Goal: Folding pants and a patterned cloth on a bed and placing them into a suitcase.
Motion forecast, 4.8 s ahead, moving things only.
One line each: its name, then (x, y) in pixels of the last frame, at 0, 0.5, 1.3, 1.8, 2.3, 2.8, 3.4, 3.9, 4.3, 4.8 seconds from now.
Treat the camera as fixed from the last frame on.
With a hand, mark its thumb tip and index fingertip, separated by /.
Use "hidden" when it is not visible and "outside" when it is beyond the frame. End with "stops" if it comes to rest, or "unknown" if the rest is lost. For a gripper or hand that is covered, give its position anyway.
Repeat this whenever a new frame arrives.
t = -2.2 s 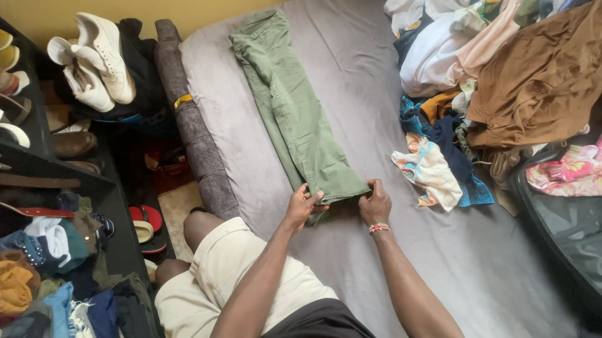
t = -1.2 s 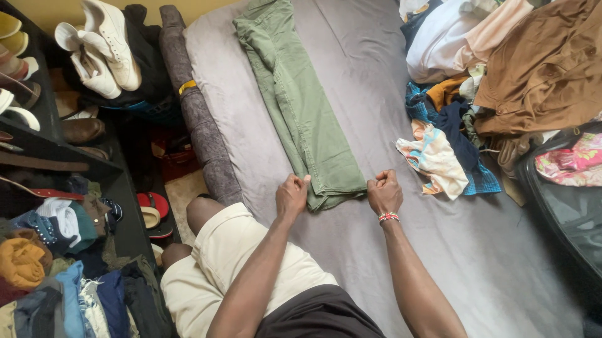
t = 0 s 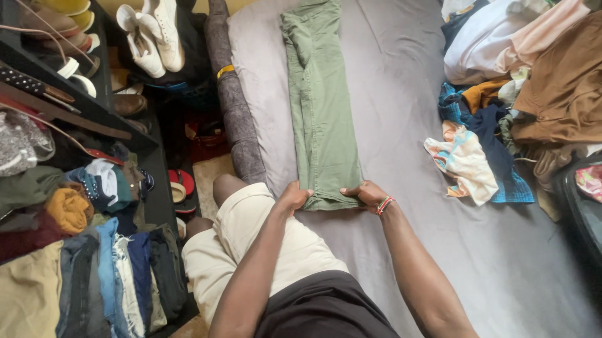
olive green pants: (322, 105) (320, 107) (316, 104) (316, 92) (311, 97) stops
left hand: (312, 190)/(310, 186) (285, 185)/(304, 160) (306, 191)/(326, 183) (302, 166)/(297, 175) (295, 164)/(289, 174) (326, 189)/(327, 165) (315, 191)/(316, 164) (294, 173)/(282, 156) (294, 175)/(288, 182) (295, 174)/(285, 170)
right hand: (342, 189)/(343, 194) (368, 187)/(375, 174) (348, 191)/(328, 178) (343, 165)/(342, 174) (340, 160)/(345, 179) (337, 161)/(341, 176) (323, 188)/(318, 156) (319, 173)/(323, 155) (314, 172)/(324, 160) (320, 193)/(310, 168)

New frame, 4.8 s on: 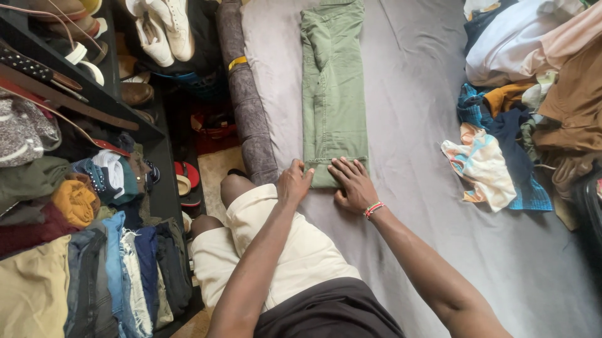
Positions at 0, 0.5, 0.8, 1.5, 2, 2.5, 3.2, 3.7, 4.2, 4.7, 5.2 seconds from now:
left hand: (313, 171)/(303, 167) (311, 180)/(325, 165) (318, 166)/(317, 159) (308, 161)/(300, 162) (341, 192)/(339, 157) (328, 191)/(333, 158) (328, 186)/(319, 154) (311, 166)/(300, 163) (308, 169)/(301, 173) (333, 195)/(333, 161) (323, 190)/(331, 160)
right hand: (339, 192)/(330, 165) (348, 179)/(337, 168) (363, 174)/(354, 163) (356, 154)/(353, 167) (357, 151)/(352, 162) (326, 175)/(334, 149) (331, 174)/(333, 154) (335, 173)/(329, 157) (332, 163)/(333, 160) (334, 169)/(334, 153) (330, 190)/(350, 154)

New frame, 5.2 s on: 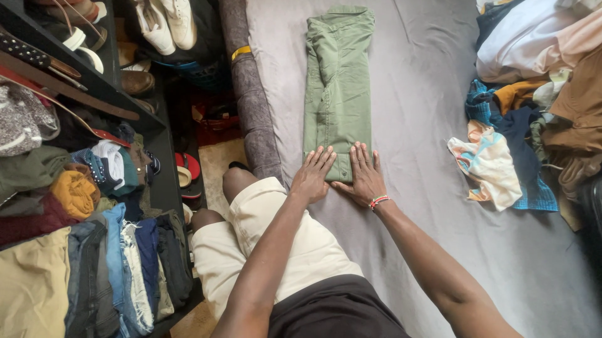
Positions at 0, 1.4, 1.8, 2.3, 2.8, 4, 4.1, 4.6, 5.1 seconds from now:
left hand: (326, 183)/(334, 152) (313, 156)/(315, 152) (311, 155)/(308, 155) (311, 148)/(300, 133) (336, 172)/(343, 147) (312, 159)/(332, 143) (312, 160)/(330, 145) (313, 157)/(320, 149) (316, 153)/(307, 152)
right hand: (333, 183)/(354, 147) (362, 165)/(357, 162) (356, 150)/(357, 156) (352, 147)/(358, 143) (346, 149)/(356, 124) (348, 166)/(338, 141) (349, 168)/(339, 144) (363, 161)/(358, 157) (360, 152)/(360, 152)

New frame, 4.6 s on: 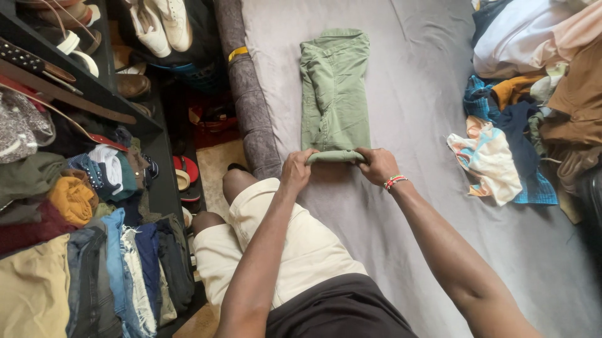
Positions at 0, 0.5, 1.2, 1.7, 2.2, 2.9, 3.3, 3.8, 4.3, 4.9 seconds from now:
olive green pants: (335, 98) (333, 109) (333, 106) (332, 105) (332, 106) (331, 114) (330, 119) (331, 115) stops
left hand: (310, 159)/(317, 151) (313, 155)/(304, 154) (329, 174)/(342, 151) (330, 174)/(340, 150) (320, 169)/(329, 145) (314, 158)/(314, 153) (316, 150)/(304, 154) (339, 167)/(345, 149) (322, 166)/(337, 145) (314, 150)/(321, 139)
right hand: (360, 162)/(355, 159) (357, 153)/(357, 153) (356, 150)/(366, 150) (346, 159)/(347, 144) (343, 172)/(334, 143) (365, 165)/(355, 156) (355, 153)/(355, 155) (354, 146)/(354, 144) (343, 168)/(339, 136) (343, 155)/(336, 136)

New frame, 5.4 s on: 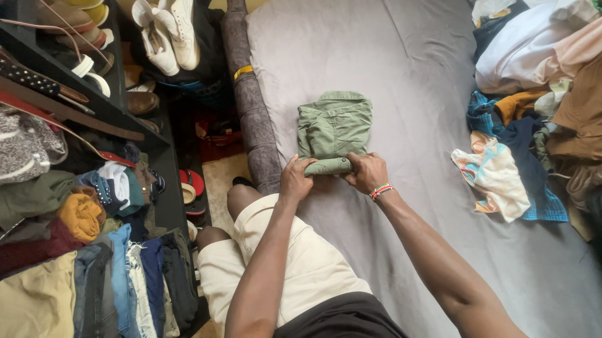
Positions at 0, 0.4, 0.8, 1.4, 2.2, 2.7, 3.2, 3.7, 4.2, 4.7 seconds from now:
olive green pants: (334, 133) (334, 136) (334, 137) (334, 134) (333, 131) (334, 137) (335, 146) (333, 147) (330, 143) (327, 134)
left hand: (306, 175)/(315, 159) (319, 171)/(308, 163) (319, 159)/(302, 158) (330, 167)/(331, 145) (332, 171)/(332, 140) (312, 163)/(326, 143) (311, 165)/(324, 151) (321, 161)/(314, 149) (318, 140)/(304, 138) (316, 128)/(298, 133)
right hand: (339, 175)/(346, 160) (349, 173)/(354, 160) (354, 158)/(356, 156) (349, 144)/(355, 144) (337, 169)/(335, 132) (337, 169)/(334, 144) (333, 172)/(340, 154) (334, 168)/(340, 148) (334, 150)/(348, 135) (332, 134)/(340, 118)

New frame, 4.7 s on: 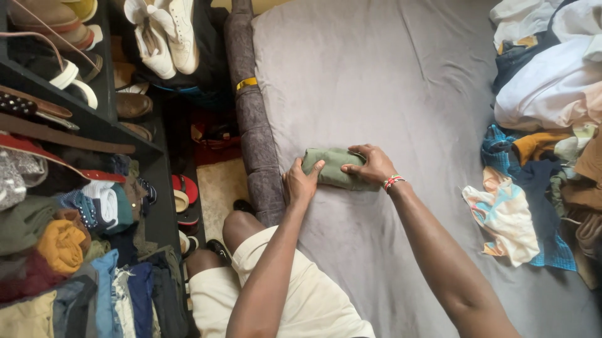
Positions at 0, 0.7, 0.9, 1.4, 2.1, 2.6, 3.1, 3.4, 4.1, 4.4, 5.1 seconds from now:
olive green pants: (336, 167) (329, 132) (319, 98) (340, 53) outside outside outside (426, 81) outside outside outside
left hand: (324, 161)/(304, 161) (305, 130)/(301, 125) (302, 91)/(303, 78) (289, 42)/(304, 56) outside outside outside (425, 37)/(471, 16) (554, 331)/outside outside outside
right hand: (342, 170)/(350, 150) (345, 125)/(333, 132) (338, 96)/(324, 105) (363, 51)/(337, 50) outside outside (394, 4)/(413, 30) (454, 109)/(452, 122) outside outside outside

